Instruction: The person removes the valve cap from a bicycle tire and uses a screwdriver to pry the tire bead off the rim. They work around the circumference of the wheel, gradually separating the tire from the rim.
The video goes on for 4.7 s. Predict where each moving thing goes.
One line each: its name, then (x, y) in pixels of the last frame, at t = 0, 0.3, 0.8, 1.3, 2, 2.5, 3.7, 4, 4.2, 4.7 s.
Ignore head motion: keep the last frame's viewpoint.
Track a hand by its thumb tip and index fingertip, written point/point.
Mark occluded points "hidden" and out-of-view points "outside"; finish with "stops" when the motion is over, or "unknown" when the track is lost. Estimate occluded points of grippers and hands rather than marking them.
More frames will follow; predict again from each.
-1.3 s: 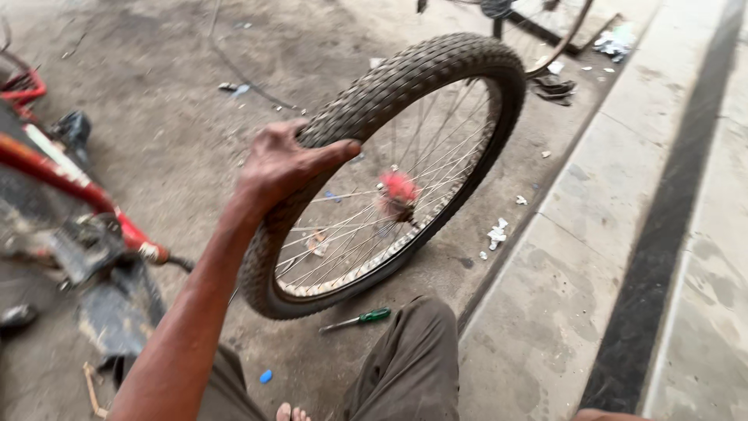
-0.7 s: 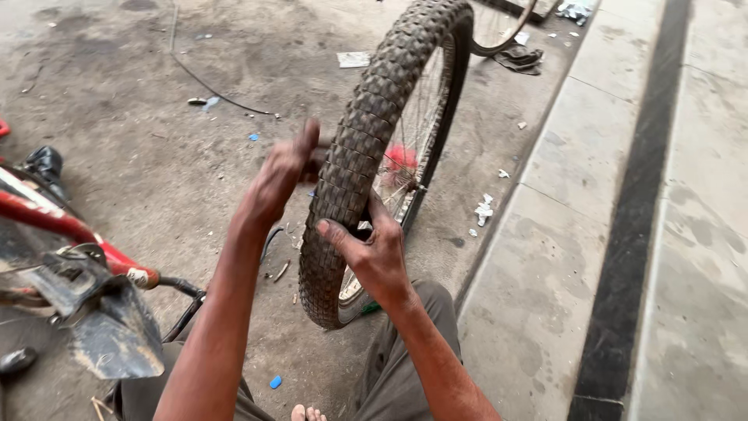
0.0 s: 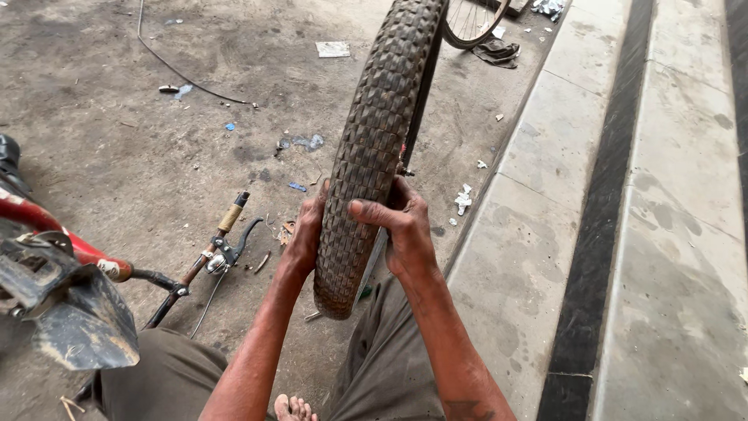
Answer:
bicycle wheel with knobby tire: (379, 150) (370, 147) (364, 145) (353, 142) (331, 143) (343, 141) (362, 141) (363, 150) (359, 159) (354, 160)
black rubber inner tube: hidden hidden hidden hidden hidden hidden (397, 176) (459, 202) (522, 145) (337, 257)
left hand: (320, 187)/(353, 207) (298, 173)/(310, 215) (278, 175)/(305, 205) (257, 122)/(282, 141) (227, 106)/(262, 123) (260, 102)/(282, 124) (329, 109)/(329, 118) (320, 114)/(321, 94) (295, 115)/(296, 151) (261, 145)/(266, 130)
right hand: (357, 208)/(362, 179) (348, 210)/(348, 177) (355, 195)/(329, 176) (337, 136)/(310, 127) (365, 183)/(353, 182) (317, 150)/(305, 138) (340, 233)/(331, 233) (440, 216)/(436, 212) (560, 136)/(560, 129) (297, 320)/(305, 318)

